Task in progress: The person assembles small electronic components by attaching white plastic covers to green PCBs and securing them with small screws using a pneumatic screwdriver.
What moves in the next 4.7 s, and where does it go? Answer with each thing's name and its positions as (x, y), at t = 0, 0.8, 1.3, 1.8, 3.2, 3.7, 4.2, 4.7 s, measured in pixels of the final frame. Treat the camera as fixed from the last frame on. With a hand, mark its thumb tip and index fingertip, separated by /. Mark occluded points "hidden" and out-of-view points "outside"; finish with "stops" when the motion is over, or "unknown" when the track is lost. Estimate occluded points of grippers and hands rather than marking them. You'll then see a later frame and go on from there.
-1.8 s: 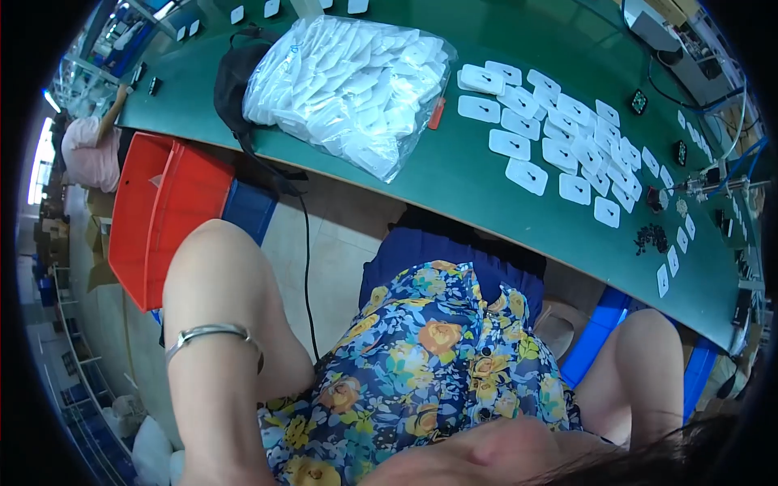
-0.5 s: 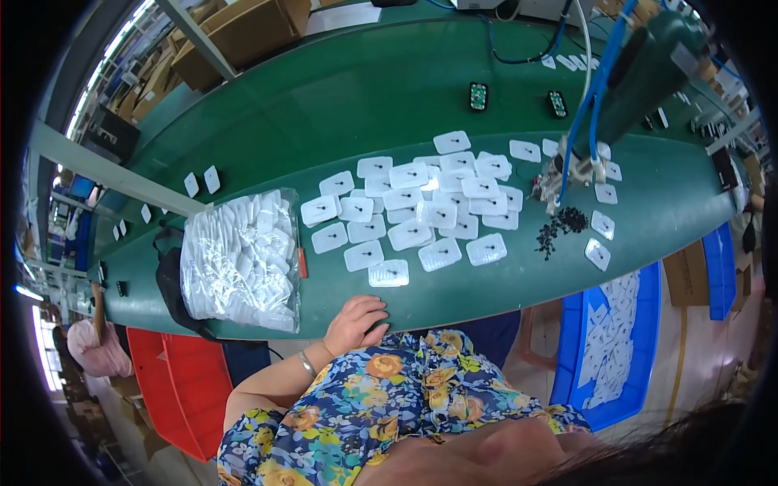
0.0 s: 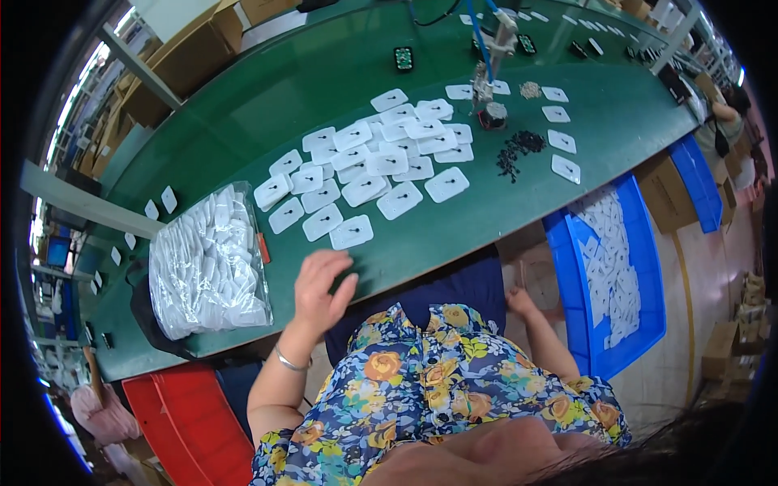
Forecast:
black housing with green PCB: (404, 58) (402, 60) (376, 57) (315, 245) (384, 244) (387, 270) hidden hidden
white plastic cover: (351, 232) (351, 232) (351, 232) (351, 232) hidden hidden (375, 248) (397, 231)
left hand: (359, 274)/(354, 260) (426, 63)/(394, 63) (390, 57)/(386, 64) (295, 232)/(324, 216) (389, 268)/(387, 227) (392, 303)/(388, 254) (364, 243)/(380, 227) (393, 225)/(393, 199)
right hand: (507, 295)/(508, 299) (491, 218)/(495, 219) (491, 210)/(493, 208) (407, 248)/(400, 232) (423, 270)/(424, 265) (424, 265)/(425, 261) (392, 286)/(382, 202) (404, 256)/(388, 192)

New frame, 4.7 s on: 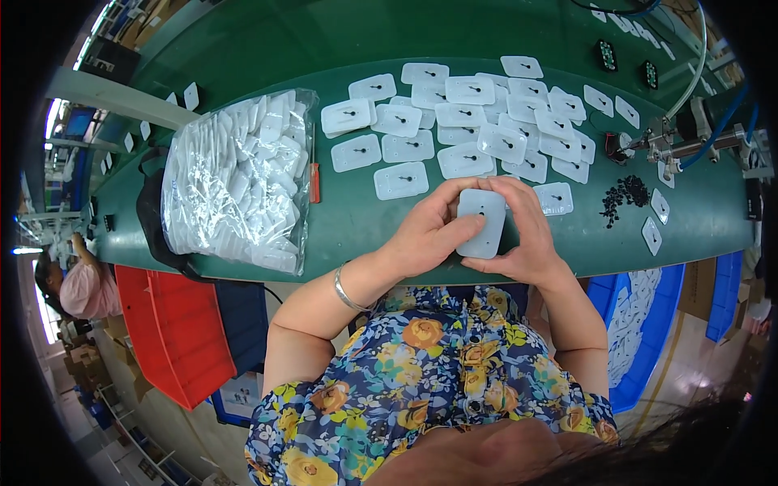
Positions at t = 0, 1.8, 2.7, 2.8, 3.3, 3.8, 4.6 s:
white plastic cover: (480, 222) (422, 227) stops
pneumatic screwdriver: (705, 131) (655, 138) (662, 164) (667, 167) (658, 162) (660, 161) (654, 171)
left hand: (486, 221)/(493, 186) (428, 228)/(416, 190) (525, 202)/(540, 208) (524, 205)/(541, 210) (509, 209)/(530, 212) (512, 209)/(525, 207) (514, 228)/(528, 221)

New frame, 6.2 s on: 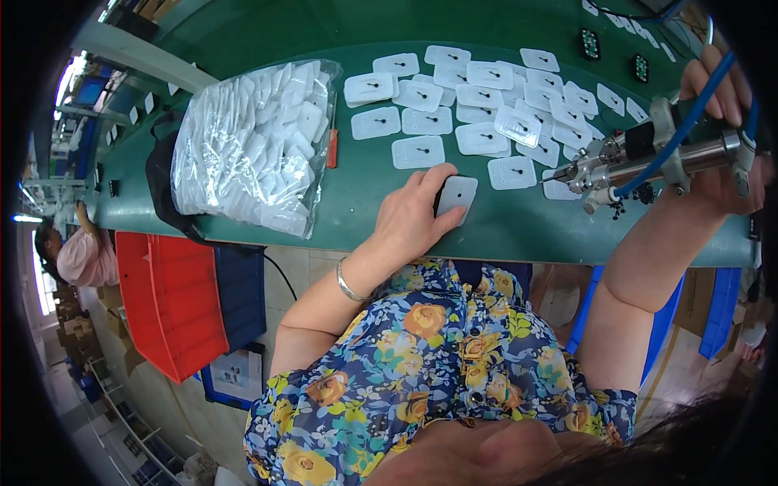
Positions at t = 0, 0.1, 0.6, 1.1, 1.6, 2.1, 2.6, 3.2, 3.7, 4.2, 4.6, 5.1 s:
black housing with green PCB: (440, 198) (450, 192) (479, 187) (513, 183) (510, 180) hidden hidden (492, 153) (505, 171) (520, 190) (508, 180) hidden
white plastic cover: (457, 199) (465, 202) (524, 197) (533, 198) (530, 192) (505, 181) (523, 178) (513, 166) (524, 175) (536, 176) (524, 163) (467, 142)
pneumatic screwdriver: hidden (667, 136) (667, 133) (672, 140) (664, 143) (666, 152) (674, 158) (669, 148) (671, 160) (672, 160) (663, 151) (700, 174)
left hand: (464, 210)/(458, 167) (470, 211)/(467, 166) (538, 206)/(538, 172) (544, 209)/(546, 175) (541, 200)/(545, 171) (509, 175)/(513, 154) (524, 172)/(529, 156) (516, 164)/(515, 146) (520, 164)/(530, 154) (531, 162)/(536, 155) (516, 152)/(519, 142) (478, 121)/(481, 108)

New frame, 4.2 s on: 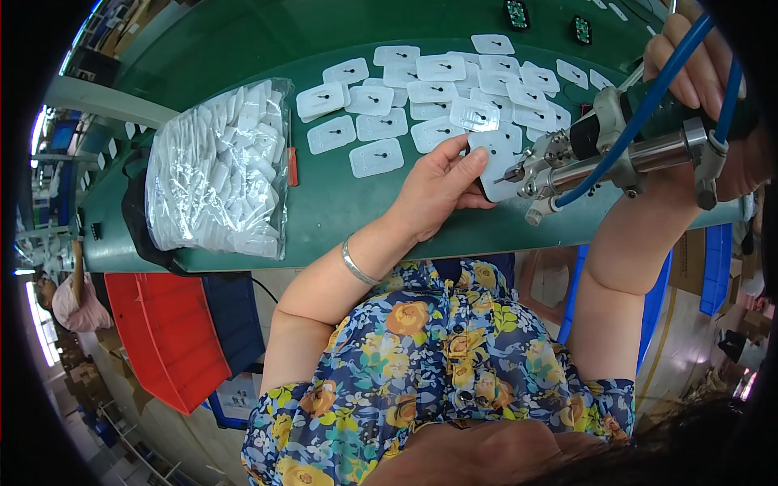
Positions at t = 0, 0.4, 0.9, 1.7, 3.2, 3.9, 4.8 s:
black housing with green PCB: (483, 182) (469, 173) hidden hidden hidden hidden hidden
white plastic cover: (497, 165) (483, 154) (422, 141) (340, 17) (264, 24) stops
pneumatic screwdriver: (635, 128) (624, 120) (674, 136) (648, 33) stops
pile of small black parts: (591, 178) (591, 178) (591, 178) (591, 178) (568, 123) (575, 91) (579, 105)
white plastic cover: hidden hidden hidden (645, 216) (603, 146) (600, 145) (613, 145)
white plastic cover: hidden hidden hidden (656, 185) (611, 127) (606, 125) (611, 130)
left hand: (488, 152)/(496, 143) (472, 145)/(477, 133) (429, 119)/(432, 104) (343, 3)/outside (596, 154)/(606, 129) (597, 112)/(594, 104) (614, 179)/(600, 168)

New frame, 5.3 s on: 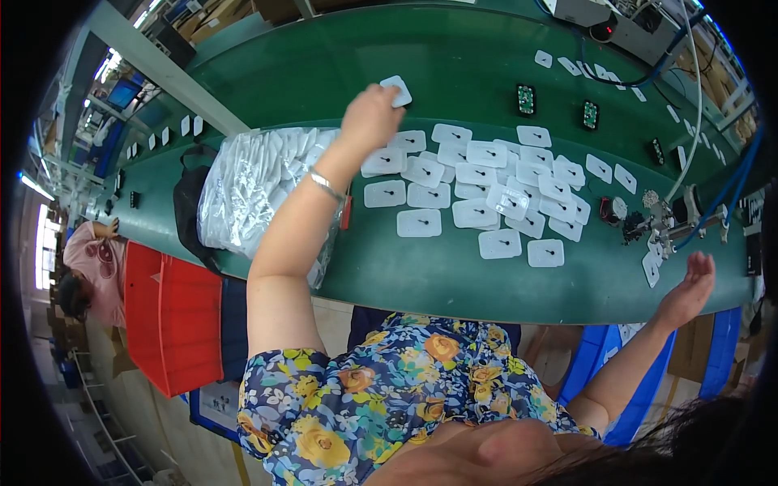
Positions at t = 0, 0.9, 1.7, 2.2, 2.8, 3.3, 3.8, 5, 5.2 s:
white plastic cover: (543, 58) (543, 58) (524, 64) (503, 76) (478, 70) (527, 156) (526, 193) (509, 234) (514, 232)
black housing with green PCB: (525, 98) (525, 98) (525, 98) (525, 98) (525, 98) (525, 98) (499, 93) (475, 215) (496, 223)
left hand: (413, 115)/(411, 97) (528, 81)/(514, 68) (529, 83)/(531, 81) (497, 69)/(518, 67) (470, 83)/(467, 73) (508, 180)/(525, 138) (512, 101)/(487, 82) (464, 202)/(471, 178) (496, 244)/(499, 193)
right hand: (715, 274)/(713, 254) (742, 180)/(714, 137) (730, 326)/(723, 309) (630, 289)/(593, 296) (541, 259)/(525, 263) (564, 179)/(533, 158) (566, 183)/(531, 172) (563, 229)/(509, 200) (562, 230)/(506, 199)

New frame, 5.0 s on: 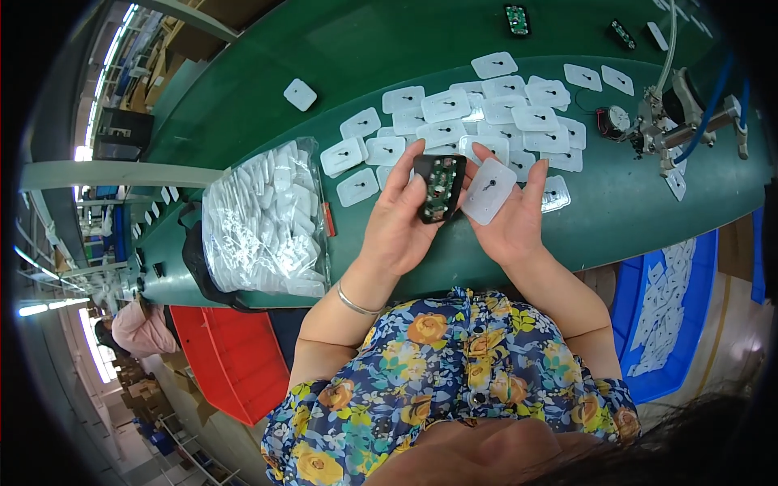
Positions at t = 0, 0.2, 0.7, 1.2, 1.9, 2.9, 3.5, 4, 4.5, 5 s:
pneumatic screwdriver: (699, 103) (699, 103) (699, 103) (699, 103) (699, 103) (658, 54) (615, 152) (620, 148) (634, 136) (619, 171)
white plastic cover: (489, 191) (494, 187) (500, 185) hidden hidden (476, 214) (511, 217) (513, 218) (488, 197) (497, 193)
black housing with green PCB: (440, 188) (467, 187) (476, 185) (479, 186) (470, 194) hidden hidden hidden (462, 194) hidden
left hand: (423, 178)/(428, 144) (478, 206)/(459, 153) (492, 205)/(474, 160) (493, 212)/(474, 159) (486, 228)/(464, 155) (482, 221)/(486, 184) (517, 220)/(523, 195) (521, 221)/(528, 199) (498, 204)/(498, 173) (497, 190)/(505, 169)
right hand: (553, 161)/(482, 148) (552, 164)/(479, 149) (547, 172)/(481, 146) (544, 176)/(483, 144) (531, 184)/(483, 152) unknown

